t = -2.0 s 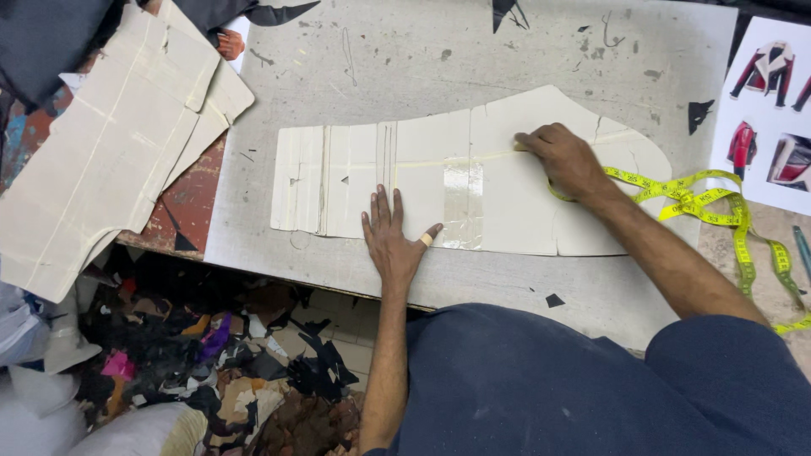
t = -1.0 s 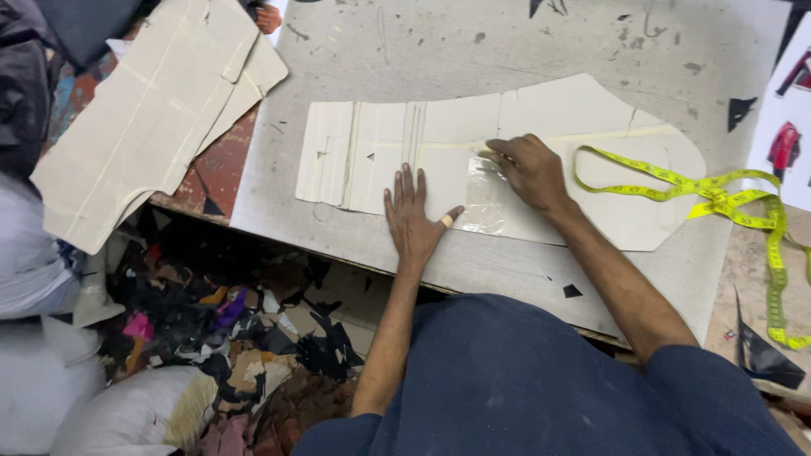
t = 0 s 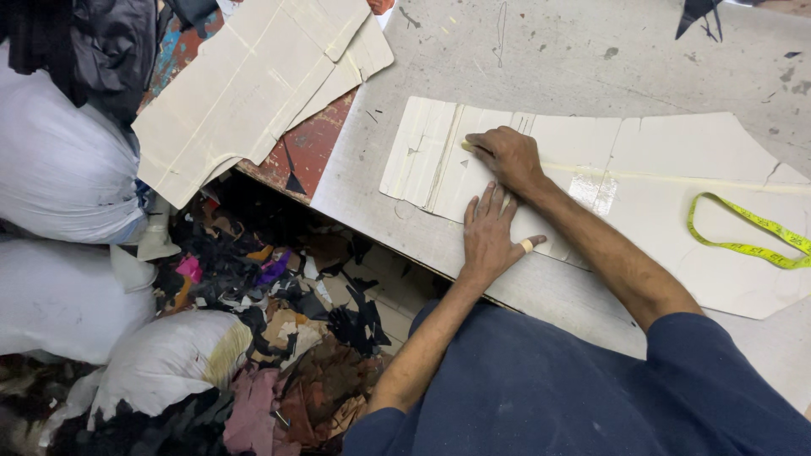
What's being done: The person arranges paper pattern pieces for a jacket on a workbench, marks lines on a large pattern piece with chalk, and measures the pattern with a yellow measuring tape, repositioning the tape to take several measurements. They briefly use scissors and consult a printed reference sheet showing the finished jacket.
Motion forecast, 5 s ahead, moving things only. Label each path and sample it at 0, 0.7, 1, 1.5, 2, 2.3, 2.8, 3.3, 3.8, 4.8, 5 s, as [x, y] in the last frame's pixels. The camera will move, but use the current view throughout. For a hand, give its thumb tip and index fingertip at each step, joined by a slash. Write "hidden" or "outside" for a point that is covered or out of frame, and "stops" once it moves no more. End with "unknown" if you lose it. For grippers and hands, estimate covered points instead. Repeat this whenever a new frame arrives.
pale yellow tailor's chalk: [468, 146] [447, 141] [429, 137] [435, 123] [431, 135] [423, 131] [433, 135] [681, 264] [686, 318] stops
yellow measuring tape: [748, 234] [748, 234] [748, 234] [748, 234] [748, 234] [748, 234] [748, 234] [748, 234] [748, 234] [689, 221] [687, 183]
left hand: [545, 241]/[511, 201] [507, 220]/[460, 167] [508, 221]/[462, 173] [499, 212]/[460, 169] [465, 188]/[422, 149] [465, 189]/[423, 149] [463, 186]/[420, 148] [442, 179]/[418, 153] [596, 242]/[616, 223] [575, 195]/[569, 185] [586, 146]/[582, 142]
right hand: [471, 149]/[472, 140] [451, 144]/[451, 134] [432, 139]/[432, 130] [439, 130]/[439, 115] [432, 139]/[434, 128] [425, 135]/[427, 123] [440, 135]/[437, 130] [677, 265]/[689, 254] [712, 271]/[734, 249] outside outside

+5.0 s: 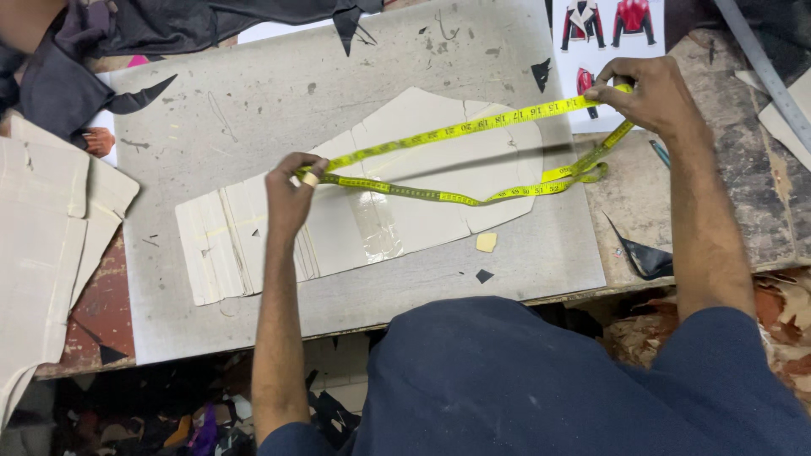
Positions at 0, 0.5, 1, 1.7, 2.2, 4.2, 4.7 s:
yellow measuring tape: [444, 142] [308, 140] [271, 236] [301, 230] [302, 232] [288, 229] [265, 238]
left hand: [325, 164]/[323, 162] [76, 211]/[41, 186] unknown
right hand: [596, 95]/[602, 86] [607, 104]/[605, 100] [512, 146]/[513, 142] [506, 170]/[520, 144] [511, 170]/[522, 149] [460, 157]/[508, 146] [464, 162]/[510, 143]

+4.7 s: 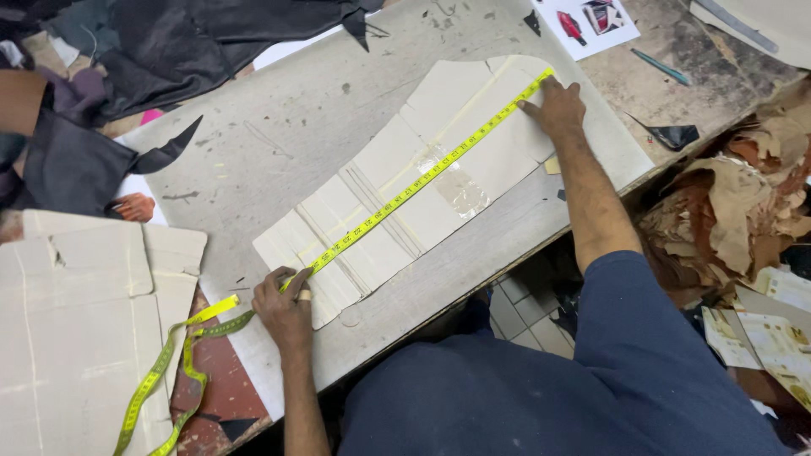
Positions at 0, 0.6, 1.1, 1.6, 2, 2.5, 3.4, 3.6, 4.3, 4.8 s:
pale yellow tailor's chalk: [553, 165] [553, 165] [553, 165] [553, 165] [547, 174] [313, 270] [286, 260] [303, 280] [295, 269] [437, 235]
yellow measuring tape: [348, 241] [350, 239] [348, 241] [349, 239] [344, 240] [357, 231] [306, 219] [312, 217] [321, 218] [318, 207]
left hand: [306, 287]/[308, 270] [303, 286]/[305, 273] [301, 293]/[301, 278] [302, 288]/[301, 278] [304, 288]/[300, 277] [304, 287]/[289, 273] [281, 221]/[277, 217] [282, 219]/[279, 215] [280, 223]/[279, 220] [256, 193]/[256, 189]
right hand: [508, 103]/[540, 75] [510, 108]/[542, 72] [503, 108]/[530, 74] [523, 114]/[538, 100] [552, 177]/[559, 164] [329, 264]/[326, 248] [297, 258]/[294, 245] [316, 278]/[313, 265] [301, 271]/[298, 256] [442, 235]/[442, 220]

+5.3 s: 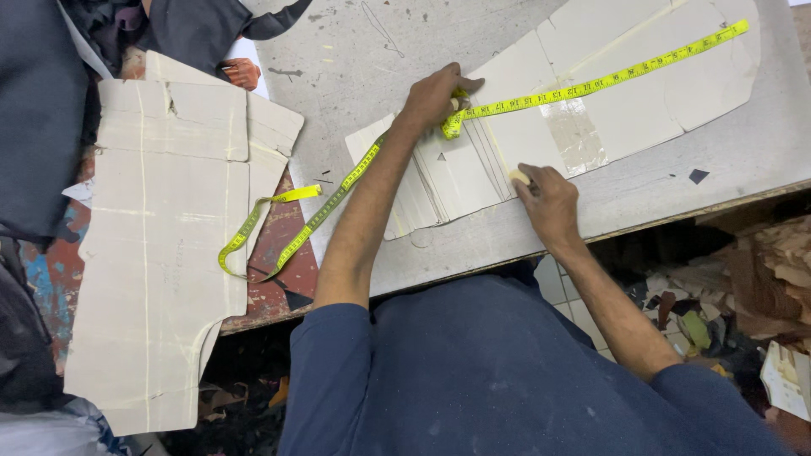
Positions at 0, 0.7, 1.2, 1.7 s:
pale yellow tailor's chalk: [520, 177] [561, 220] [680, 174] hidden
yellow measuring tape: [454, 123] [453, 114] outside outside
left hand: [478, 96]/[485, 78] [469, 103]/[477, 79] outside outside
right hand: [514, 181]/[521, 164] [558, 225]/[565, 207] [680, 180]/[688, 170] [765, 99]/outside

